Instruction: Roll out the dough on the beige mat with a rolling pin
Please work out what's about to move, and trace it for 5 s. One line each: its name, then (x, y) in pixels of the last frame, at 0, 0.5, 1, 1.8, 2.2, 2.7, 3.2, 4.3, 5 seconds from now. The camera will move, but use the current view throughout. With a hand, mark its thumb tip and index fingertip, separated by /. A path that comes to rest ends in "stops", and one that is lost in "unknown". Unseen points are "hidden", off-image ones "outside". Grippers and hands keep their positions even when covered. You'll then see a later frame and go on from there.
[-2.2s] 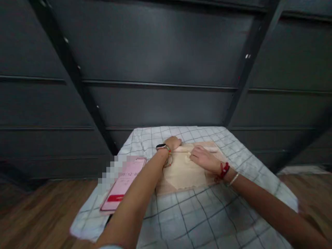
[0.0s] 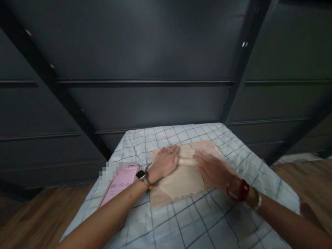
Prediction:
left hand: (178, 152)/(179, 146) (177, 162)/(178, 157) (178, 157)/(178, 151) (178, 158)/(177, 153) (178, 158)/(178, 154) (178, 157)/(178, 157) (177, 158)/(178, 157) (177, 159)/(177, 154) (177, 162)/(177, 154)
right hand: (198, 165)/(192, 156) (199, 176)/(192, 165) (191, 154)/(193, 160) (185, 157)/(187, 161) (186, 159)/(187, 162) (189, 159)/(189, 162) (189, 160)/(190, 162) (190, 155)/(192, 158) (187, 156)/(188, 159)

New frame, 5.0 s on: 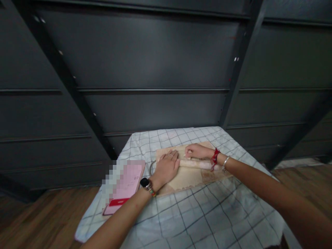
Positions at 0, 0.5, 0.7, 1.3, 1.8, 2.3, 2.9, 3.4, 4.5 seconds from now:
small piece of dough: (189, 154) (186, 156) (188, 150) (184, 162) hidden hidden hidden hidden hidden
left hand: (179, 160)/(179, 154) (179, 162)/(179, 156) (179, 162)/(178, 157) (178, 165)/(178, 158) (178, 164)/(178, 158) (178, 164)/(178, 158) (179, 165)/(178, 159) (179, 158)/(179, 155) (180, 152)/(181, 145)
right hand: (188, 155)/(189, 158) (188, 158)/(187, 160) (188, 153)/(188, 155) (186, 163)/(182, 162) (184, 160)/(184, 164) (184, 159)/(186, 164) (187, 157)/(188, 161) (192, 157)/(190, 157) (194, 156)/(190, 150)

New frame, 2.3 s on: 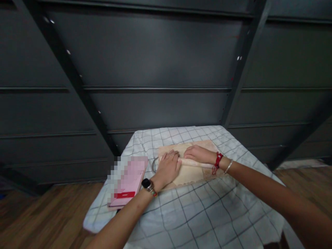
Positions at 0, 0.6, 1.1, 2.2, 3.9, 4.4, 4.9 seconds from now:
wooden rolling pin: (190, 163) (190, 162) (191, 162) (189, 160) hidden (191, 149) (191, 149)
left hand: (180, 161)/(180, 155) (181, 162)/(180, 157) (181, 155)/(180, 152) (181, 150)/(183, 143) unknown
right hand: (185, 156)/(187, 161) (188, 154)/(190, 159) (193, 154)/(191, 155) (196, 154)/(191, 147) unknown

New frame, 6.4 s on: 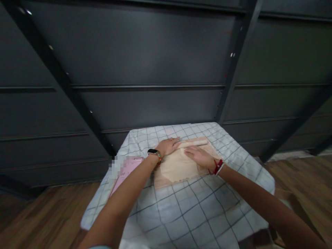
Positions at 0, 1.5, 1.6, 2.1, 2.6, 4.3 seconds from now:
left hand: (180, 145)/(179, 140) (182, 148)/(179, 139) (183, 151)/(179, 139) (181, 154)/(180, 138) unknown
right hand: (187, 156)/(184, 156) (196, 152)/(183, 150) (194, 155)/(184, 155) (193, 153)/(184, 153) (193, 150)/(185, 149) (189, 151)/(178, 153)

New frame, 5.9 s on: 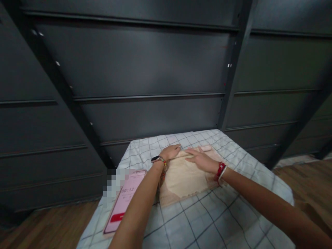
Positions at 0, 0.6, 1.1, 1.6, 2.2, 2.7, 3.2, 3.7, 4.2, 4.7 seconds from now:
wooden rolling pin: (189, 151) (189, 152) (190, 152) (189, 152) (189, 152) (190, 153) (190, 156) (191, 156) (191, 160) (191, 162)
left hand: (180, 148)/(181, 146) (180, 149)/(181, 148) (181, 149)/(182, 150) (181, 149)/(182, 152) (181, 151)/(181, 154) (182, 150)/(181, 153) (182, 150)/(183, 144) (182, 150)/(181, 142) (186, 153)/(185, 145) (187, 155)/(187, 149)
right hand: (195, 158)/(184, 159) (200, 157)/(188, 159) (201, 158)/(187, 159) (202, 158)/(189, 157) (200, 158)/(189, 160) (198, 150)/(190, 150) unknown

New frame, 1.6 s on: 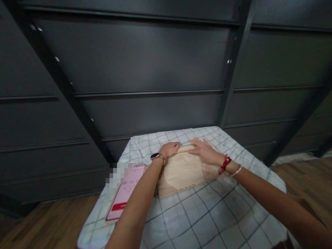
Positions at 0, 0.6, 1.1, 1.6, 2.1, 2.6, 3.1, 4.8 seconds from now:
wooden rolling pin: (187, 147) (187, 148) (188, 148) (188, 152) (190, 151) (190, 155) (190, 157) (190, 164)
left hand: (180, 145)/(181, 147) (180, 146)/(180, 150) (180, 146)/(180, 149) (181, 146)/(182, 140) (181, 146)/(180, 138) (184, 149)/(184, 141) (186, 151)/(185, 145) (184, 151)/(185, 143)
right hand: (200, 153)/(187, 153) (198, 154)/(187, 155) (196, 145)/(189, 146) unknown

